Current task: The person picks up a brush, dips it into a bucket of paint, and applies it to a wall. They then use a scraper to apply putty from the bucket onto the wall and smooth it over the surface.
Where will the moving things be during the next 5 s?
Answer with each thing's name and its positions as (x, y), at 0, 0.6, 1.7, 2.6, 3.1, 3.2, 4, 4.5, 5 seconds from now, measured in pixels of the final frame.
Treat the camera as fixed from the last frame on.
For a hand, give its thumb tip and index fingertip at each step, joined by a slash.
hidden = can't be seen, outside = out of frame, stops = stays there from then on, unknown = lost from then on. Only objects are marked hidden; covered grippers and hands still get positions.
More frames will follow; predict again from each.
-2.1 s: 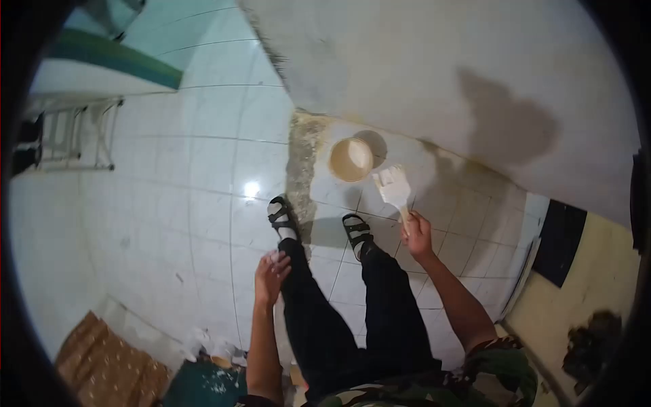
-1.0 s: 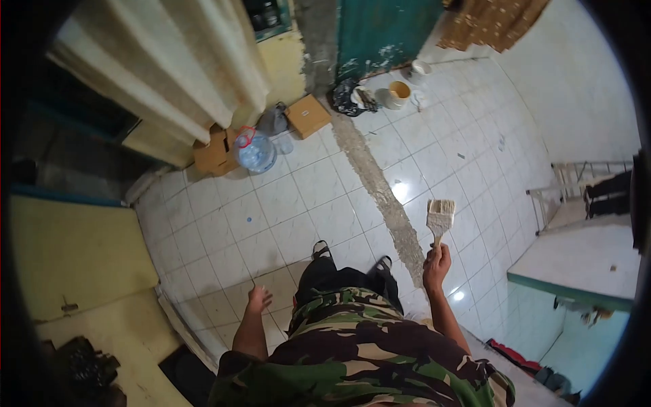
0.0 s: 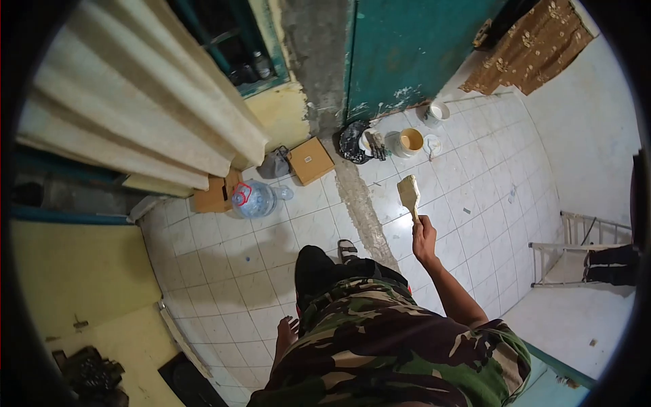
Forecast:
paintbrush with beige-stained bristles: (410, 198) (441, 156) (442, 162) (443, 160) (436, 158) (433, 157) (432, 152) stops
white-coated paintbrush with red handle tip: (431, 148) (431, 148) (431, 148) (432, 147) (436, 135) (435, 133) (447, 127) (456, 114) (424, 141)
left hand: (288, 316)/(289, 316) (291, 195)/(292, 201) (407, 164)/(405, 165) (436, 156)/(431, 157) (436, 137)/(435, 140) (436, 137)/(434, 139) (446, 133)/(445, 134) (456, 126)/(453, 127) (446, 170)/(442, 169)
right hand: (419, 220)/(415, 224) (446, 157)/(442, 160) (443, 155)/(444, 157) (446, 155)/(448, 157) (440, 154)/(440, 156) (438, 153)/(438, 155) (449, 131)/(445, 133) (457, 116)/(458, 119) (439, 153)/(440, 154)

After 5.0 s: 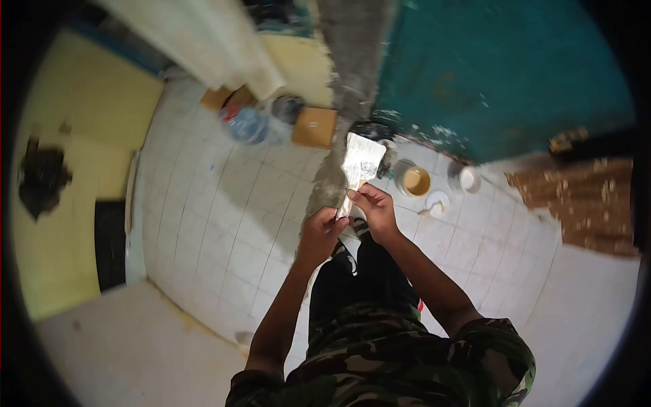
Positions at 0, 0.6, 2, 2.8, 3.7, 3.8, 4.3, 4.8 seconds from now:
white-coated paintbrush with red handle tip: (358, 171) (181, 283) (180, 371) (199, 358) stops
left hand: (345, 220)/(345, 215) (217, 302)/(217, 297) (184, 370)/(185, 368) (205, 351)/(205, 350) (208, 351)/(210, 350) (209, 353)/(210, 351) (208, 352)/(208, 350) (206, 348)/(207, 346)
right hand: (352, 194)/(351, 197) (202, 294)/(201, 287) (158, 369)/(150, 359) (182, 358)/(175, 357) (203, 354)/(205, 355) stops

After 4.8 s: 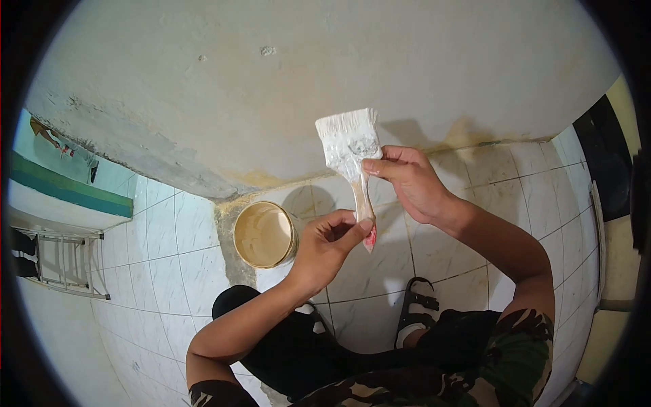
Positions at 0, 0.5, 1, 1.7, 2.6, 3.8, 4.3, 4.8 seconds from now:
white-coated paintbrush with red handle tip: (353, 164) (399, 122) (395, 131) (402, 141) (405, 142) (371, 157) (360, 185) (366, 181)
left hand: (366, 223)/(370, 228) (290, 88)/(256, 33) (277, 74)/(235, 48) (305, 119)/(241, 104) (254, 159)/(250, 124) (374, 222)/(377, 223) (366, 213)/(356, 207) (289, 157)/(263, 147)
right hand: (367, 162)/(359, 163) (413, 121)/(401, 119) (410, 129)/(399, 129) (419, 133)/(407, 134) (421, 139)/(408, 141) (390, 157)/(376, 155) (382, 179)/(365, 179) (385, 171)/(371, 174)

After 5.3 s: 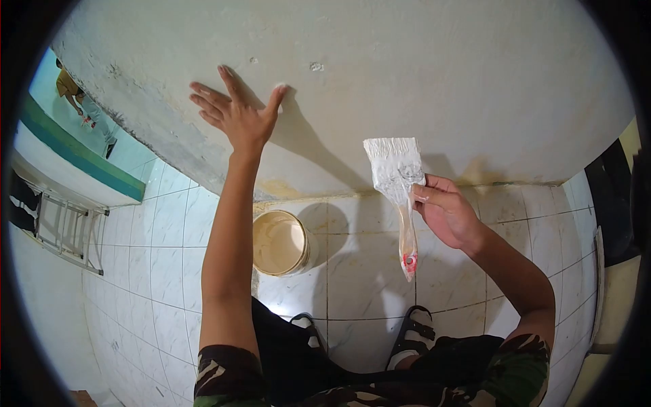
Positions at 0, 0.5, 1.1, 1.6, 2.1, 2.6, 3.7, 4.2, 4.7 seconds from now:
white-coated paintbrush with red handle tip: (400, 192) (409, 190) (408, 177) (391, 188) (376, 217) (383, 215) (397, 200) (390, 196) (377, 193)
left hand: (288, 92)/(221, 66) (299, 162)/(261, 141) (394, 254)/(379, 236) (387, 242)/(379, 245) (374, 221)/(339, 198) (306, 104)/(233, 68) (364, 213)/(314, 181) (397, 264)/(400, 263) (387, 255)/(387, 260)
right hand: (416, 185)/(406, 188) (426, 190)/(411, 186) (415, 181)/(406, 178) (402, 191)/(393, 186) (390, 217)/(379, 217) (395, 215)/(385, 211) (412, 198)/(402, 197) (408, 196)/(394, 196) (384, 218)/(415, 166)

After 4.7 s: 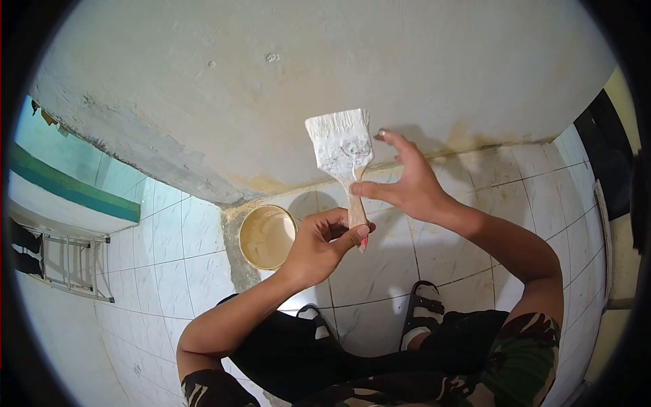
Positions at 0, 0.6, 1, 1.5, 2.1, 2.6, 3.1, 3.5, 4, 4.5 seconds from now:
white-coated paintbrush with red handle tip: (346, 168) (350, 168) (343, 162) (337, 163) (340, 162) (344, 165) (355, 170) (358, 173) (357, 169) (350, 168)
left hand: (366, 229)/(368, 235) (367, 228)/(367, 234) (361, 221)/(362, 226) (357, 221)/(360, 225) (358, 218)/(363, 220) (361, 221)/(364, 222) (368, 228)/(368, 233) (368, 228)/(367, 236) (367, 223)/(366, 234) (363, 223)/(362, 234)
right hand: (357, 192)/(384, 135) (378, 66)/(439, 20) (378, 48)/(438, 12) (401, 92)/(427, 59) (384, 158)/(400, 137) (354, 156)/(349, 161) (362, 141)/(360, 137) (356, 140)/(389, 74) (398, 42)/(439, 16) (399, 107)/(439, 80)

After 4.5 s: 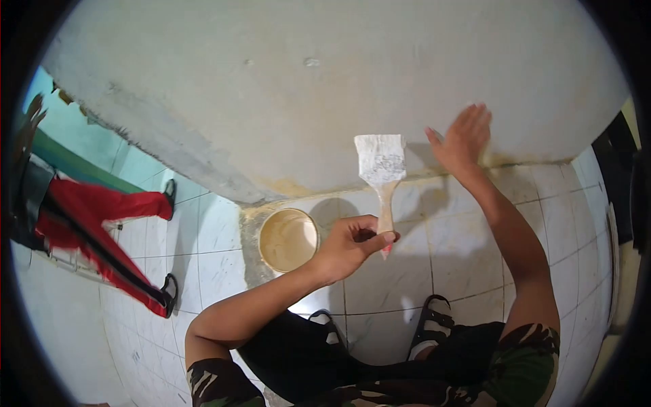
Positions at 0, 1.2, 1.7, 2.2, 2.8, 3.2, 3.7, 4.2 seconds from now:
white-coated paintbrush with red handle tip: (384, 180) (387, 180) (384, 183) (384, 178) (382, 177) (383, 180) (375, 172) (379, 167)
left hand: (392, 236)/(390, 246) (394, 238)/(391, 247) (392, 238)/(388, 249) (392, 233)/(391, 244) (392, 238)/(396, 241) (389, 238)/(393, 240) (391, 231)/(393, 232) (393, 233)/(397, 226)
right hand: (430, 122)/(470, 98) (378, 177)/(411, 120) (408, 101)/(458, 57) (449, 88)/(507, 86) (457, 109)/(516, 98) (471, 145)/(515, 142) (402, 187)/(395, 196) (389, 191)/(369, 188)

